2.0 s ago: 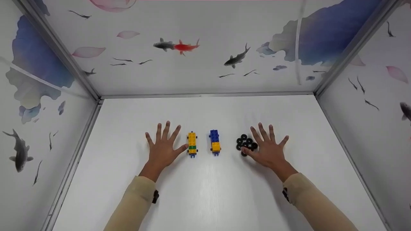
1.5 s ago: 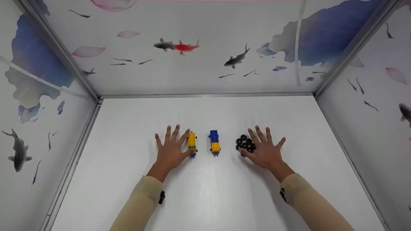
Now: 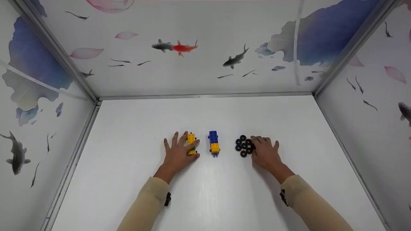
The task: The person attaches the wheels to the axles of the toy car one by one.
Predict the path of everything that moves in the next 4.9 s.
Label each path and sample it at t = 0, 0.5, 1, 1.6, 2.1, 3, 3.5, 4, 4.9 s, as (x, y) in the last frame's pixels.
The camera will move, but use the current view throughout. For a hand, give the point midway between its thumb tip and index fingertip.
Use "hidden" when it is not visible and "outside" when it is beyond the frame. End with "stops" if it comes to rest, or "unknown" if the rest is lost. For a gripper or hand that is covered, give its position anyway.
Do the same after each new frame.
black toy wheel: (252, 146) (252, 146) (252, 146) (252, 146) (253, 145) (251, 142) (245, 139) (237, 137) (217, 134)
left hand: (203, 147) (203, 148) (203, 148) (203, 145) (200, 137) (195, 133) (195, 134) (196, 134) (199, 136)
right hand: (256, 143) (254, 144) (255, 144) (255, 143) (255, 143) (253, 142) (248, 140) (239, 138) (218, 136)

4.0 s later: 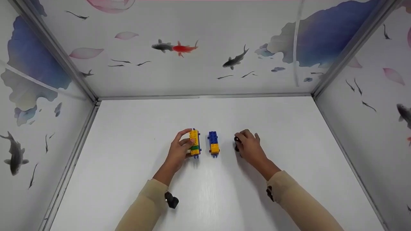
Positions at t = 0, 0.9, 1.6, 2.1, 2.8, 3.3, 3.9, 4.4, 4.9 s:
yellow toy car with green stripe: (195, 142) (198, 143) (200, 144) (200, 145) (200, 145) (200, 145) (201, 145) stops
black toy wheel: (236, 138) (217, 135) (208, 135) stops
left hand: (196, 135) (199, 136) (201, 138) (202, 138) (202, 139) (202, 139) (203, 138) (206, 140) (208, 144)
right hand: (238, 139) (217, 136) (209, 136) stops

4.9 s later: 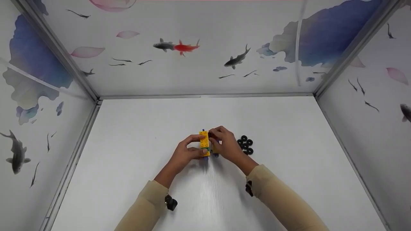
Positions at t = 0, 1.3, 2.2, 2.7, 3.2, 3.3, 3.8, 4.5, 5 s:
black toy wheel: (250, 142) (250, 142) (249, 141) (249, 141) (250, 141) (249, 141) (250, 142) (238, 139) (225, 142)
right hand: (211, 136) (212, 138) (237, 138) (248, 141) (252, 144) (252, 144) (253, 144) (240, 141) (226, 144)

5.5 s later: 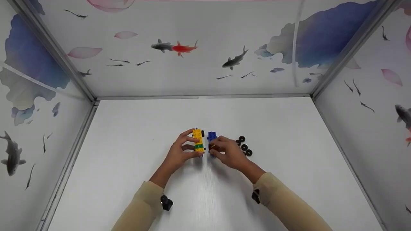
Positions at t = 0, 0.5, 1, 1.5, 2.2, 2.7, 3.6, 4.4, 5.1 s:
left hand: (204, 148) (204, 147) (205, 148) (205, 147) (206, 148) (208, 147) (205, 138) (207, 141) (203, 141)
right hand: (212, 150) (209, 149) (208, 150) (208, 149) (207, 150) (209, 150) (209, 131) (206, 133) (209, 133)

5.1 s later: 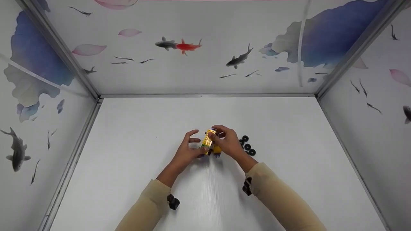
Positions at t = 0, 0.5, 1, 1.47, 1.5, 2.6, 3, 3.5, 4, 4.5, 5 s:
black toy wheel: hidden hidden (208, 153) (199, 155) (200, 155) (200, 152) (202, 152) hidden hidden hidden hidden
black toy wheel: (210, 152) (202, 148) (196, 142) hidden hidden hidden hidden (200, 134) (198, 134) stops
left hand: (206, 140) (201, 133) (202, 130) (207, 134) (207, 134) (213, 135) (213, 137) (211, 139) (209, 140) (205, 138) (205, 139)
right hand: (213, 132) (216, 136) (214, 149) (208, 157) (208, 157) (212, 154) (211, 154) (221, 150) (245, 145) (254, 149) (254, 151)

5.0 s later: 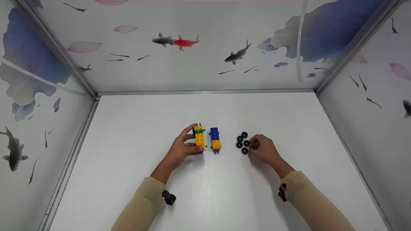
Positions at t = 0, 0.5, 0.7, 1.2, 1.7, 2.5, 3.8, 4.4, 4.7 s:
black toy wheel: (251, 145) (245, 138) (237, 136) (219, 132) (213, 132) (212, 133) (212, 134) (209, 133) (208, 133)
right hand: (253, 147) (247, 139) (239, 137) (221, 134) (215, 134) (215, 133) (219, 134) (245, 135) (249, 138)

